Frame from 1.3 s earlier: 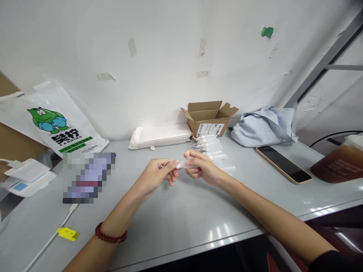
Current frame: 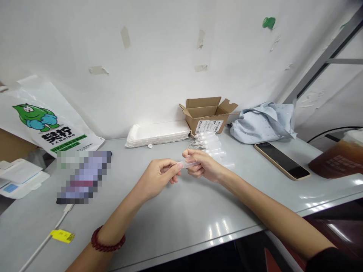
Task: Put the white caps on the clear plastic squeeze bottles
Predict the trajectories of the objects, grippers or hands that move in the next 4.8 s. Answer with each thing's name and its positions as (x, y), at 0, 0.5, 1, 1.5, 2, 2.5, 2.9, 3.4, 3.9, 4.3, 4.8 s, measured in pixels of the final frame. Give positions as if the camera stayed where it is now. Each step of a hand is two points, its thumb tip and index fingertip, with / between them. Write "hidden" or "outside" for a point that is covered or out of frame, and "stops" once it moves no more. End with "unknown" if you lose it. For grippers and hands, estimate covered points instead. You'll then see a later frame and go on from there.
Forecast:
clear plastic squeeze bottle: (188, 165) (189, 164) (186, 159) (186, 159) (186, 161) (206, 137) (211, 137) stops
white needle-tip cap: (179, 166) (181, 165) (180, 163) (179, 163) (181, 165) (197, 139) (202, 137) stops
white needle-tip cap: (150, 146) (150, 146) (150, 146) (150, 146) (150, 146) (150, 146) (150, 148) (150, 150) (148, 150) (147, 151) (143, 148)
left hand: (183, 165)/(181, 177) (182, 162)/(183, 178) (183, 166)/(180, 175) (182, 164)/(177, 181) (183, 163)/(179, 182) (146, 149)/(152, 145) (148, 151)/(156, 148) (147, 152)/(154, 150) (148, 152)/(151, 150) (149, 152)/(150, 148) (146, 148)/(144, 145)
right hand: (185, 161)/(191, 159) (185, 160)/(191, 159) (184, 153)/(190, 157) (183, 153)/(192, 158) (183, 154)/(191, 159) (204, 136)/(205, 136) (219, 147)/(223, 143) (219, 146)/(221, 146) (219, 146)/(221, 148) (218, 148)/(217, 150) (216, 141)/(215, 143)

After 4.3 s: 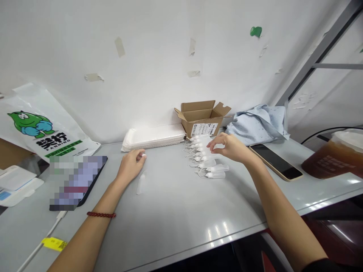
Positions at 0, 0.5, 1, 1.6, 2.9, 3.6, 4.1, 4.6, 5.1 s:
clear plastic squeeze bottle: (141, 184) (141, 184) (143, 181) (170, 172) (171, 168) (175, 162) stops
white needle-tip cap: (143, 155) (138, 152) (139, 152) (141, 152) (157, 161) (161, 161) (163, 162) (163, 165) (165, 165)
left hand: (145, 156)/(146, 152) (141, 152)/(141, 149) (144, 151)/(145, 148) (149, 152)/(149, 149) (161, 159)/(167, 157) (166, 161)/(171, 157) (168, 163)/(170, 159) (169, 163)/(170, 166) (171, 164)/(169, 155)
right hand: (213, 150)/(212, 153) (210, 144)/(209, 146) (141, 196)/(140, 189) (167, 181)/(169, 182) (173, 175)/(176, 174) (178, 160)/(181, 159) (177, 157)/(183, 163) (177, 155)/(178, 162) (174, 165)/(171, 165)

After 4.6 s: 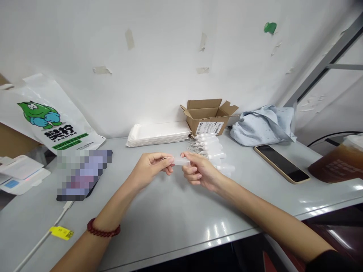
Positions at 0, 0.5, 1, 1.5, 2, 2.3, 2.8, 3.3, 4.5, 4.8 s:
clear plastic squeeze bottle: (181, 161) (180, 161) (181, 160) (182, 160) (181, 157) (183, 160) (183, 160) (183, 160) (192, 148) (191, 148)
white needle-tip cap: (172, 160) (172, 161) (174, 160) (175, 162) (174, 160) (176, 163) (177, 164) (176, 163) (185, 151) (184, 150)
left hand: (175, 159)/(176, 163) (176, 161)/(174, 152) (174, 155)/(174, 171) (179, 162)/(178, 164) (176, 157)/(176, 171) (178, 165)/(176, 173) (180, 163)/(177, 176) (180, 165)/(175, 179) (173, 158)/(173, 164) (173, 157)/(175, 162)
right hand: (183, 152)/(183, 159) (179, 161)/(176, 162) (182, 151)/(183, 158) (184, 150)/(184, 157) (183, 155)/(181, 157) (185, 150)/(186, 162) (186, 148)/(185, 160) (185, 152)/(184, 160) (195, 140)/(194, 146) (195, 140)/(193, 146)

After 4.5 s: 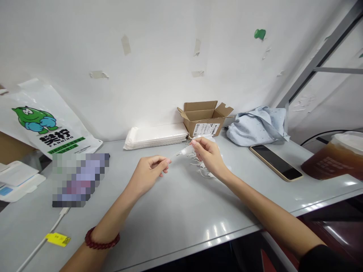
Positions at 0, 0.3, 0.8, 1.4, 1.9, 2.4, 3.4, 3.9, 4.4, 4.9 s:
clear plastic squeeze bottle: (189, 150) (189, 149) (188, 151) (187, 152) (188, 152) (188, 152) (184, 157) (185, 156) (183, 158) (158, 153)
white needle-tip cap: (183, 152) (182, 151) (181, 153) (181, 155) (182, 154) (181, 154) (178, 160) (179, 158) (177, 162) (151, 153)
left hand: (171, 159)/(171, 166) (172, 159)/(174, 163) (174, 159)/(177, 161) (173, 159)/(174, 168) (174, 160)/(171, 171) (174, 160)/(173, 171) (176, 163)/(176, 173) (172, 158)/(176, 167) (175, 162)/(173, 175) (151, 151)/(151, 157)
right hand: (193, 141)/(192, 147) (192, 141)/(191, 148) (190, 143)/(190, 150) (189, 143)/(191, 152) (190, 143)/(192, 152) (190, 144)/(192, 153) (186, 150)/(186, 156) (186, 148)/(187, 156) (184, 150)/(188, 160) (207, 145)/(201, 146)

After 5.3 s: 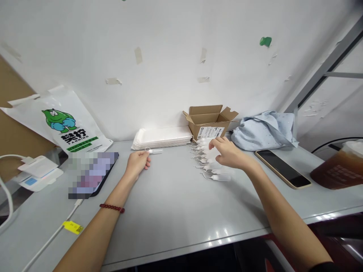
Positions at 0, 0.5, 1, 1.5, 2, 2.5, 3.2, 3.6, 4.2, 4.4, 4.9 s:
clear squeeze bottle with white cap: hidden hidden (205, 147) (189, 157) (188, 155) (188, 155) (187, 157) stops
left hand: (150, 153)/(150, 155) (151, 152)/(146, 145) (173, 163)/(173, 158) (173, 159)/(172, 154) (175, 158)/(177, 166) (174, 157)/(176, 162) (174, 158)/(175, 165) (175, 159)/(176, 166) (176, 162)/(177, 169) (178, 164)/(178, 171) (174, 157)/(179, 164)
right hand: (222, 156)/(211, 151) (222, 156)/(212, 154) (210, 152)/(204, 150) (196, 158)/(190, 160) (195, 155)/(191, 158) (192, 158)/(192, 154) (190, 159)/(190, 156) (190, 160)/(188, 158) (191, 161)/(187, 162) (192, 161)/(188, 163) (193, 160)/(187, 161)

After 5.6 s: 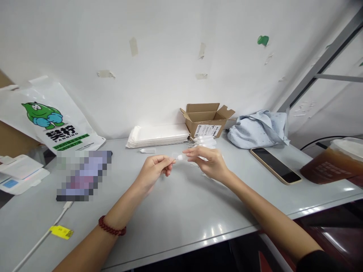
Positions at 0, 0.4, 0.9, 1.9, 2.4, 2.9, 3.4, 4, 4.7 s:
clear squeeze bottle with white cap: (185, 157) (186, 156) (183, 159) (147, 156) (149, 159) (149, 154) stops
clear squeeze bottle with white cap: hidden hidden hidden hidden (204, 146) (203, 146) (196, 154) (190, 162) (192, 163)
left hand: (175, 158)/(176, 165) (172, 156)/(174, 164) (175, 161)/(172, 169) (141, 152)/(139, 151) (149, 156)/(148, 155) (150, 157)/(152, 155) (171, 162)/(172, 153) (180, 165)/(183, 165) (180, 163)/(182, 168)
right hand: (192, 157)/(186, 159) (192, 157)/(188, 158) (188, 161)/(183, 162) (202, 154)/(201, 150) (205, 153)/(199, 151) (203, 152)/(199, 151) (195, 153)/(189, 150) (192, 161)/(184, 156) (192, 162)/(185, 157)

